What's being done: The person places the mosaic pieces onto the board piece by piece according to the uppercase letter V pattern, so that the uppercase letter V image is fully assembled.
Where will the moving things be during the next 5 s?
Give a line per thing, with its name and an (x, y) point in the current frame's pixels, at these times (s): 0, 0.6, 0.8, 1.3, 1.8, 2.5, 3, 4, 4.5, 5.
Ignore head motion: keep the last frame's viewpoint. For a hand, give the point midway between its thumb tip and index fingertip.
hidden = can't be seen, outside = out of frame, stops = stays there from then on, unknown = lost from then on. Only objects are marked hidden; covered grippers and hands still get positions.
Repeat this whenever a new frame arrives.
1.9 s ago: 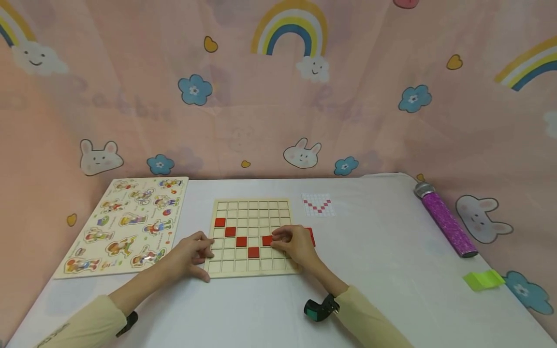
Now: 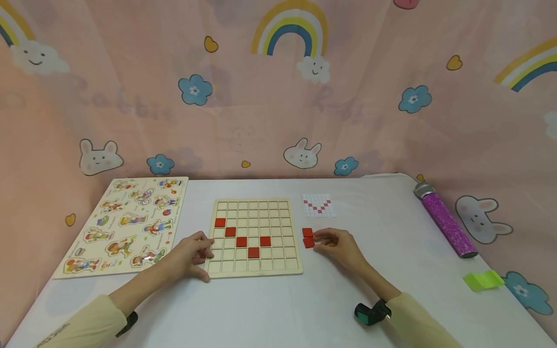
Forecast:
red square mosaic tile: (309, 243) (304, 247) (304, 248) (305, 245) (302, 238) (293, 230) (286, 229) (277, 231) stops
right hand: (321, 241) (316, 245) (316, 245) (317, 241) (314, 235) (305, 225) (298, 224) (289, 226) (288, 226) (305, 224)

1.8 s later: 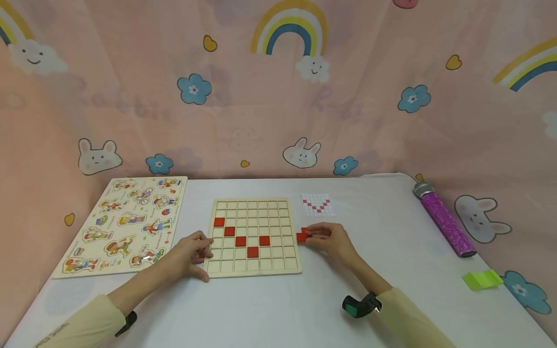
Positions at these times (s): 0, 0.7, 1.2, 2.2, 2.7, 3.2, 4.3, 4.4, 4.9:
red square mosaic tile: (301, 238) (292, 229) (285, 229) (276, 230) stops
right hand: (314, 234) (304, 225) (297, 224) (288, 225) (287, 225) (304, 224) (319, 229) (319, 228) (319, 222)

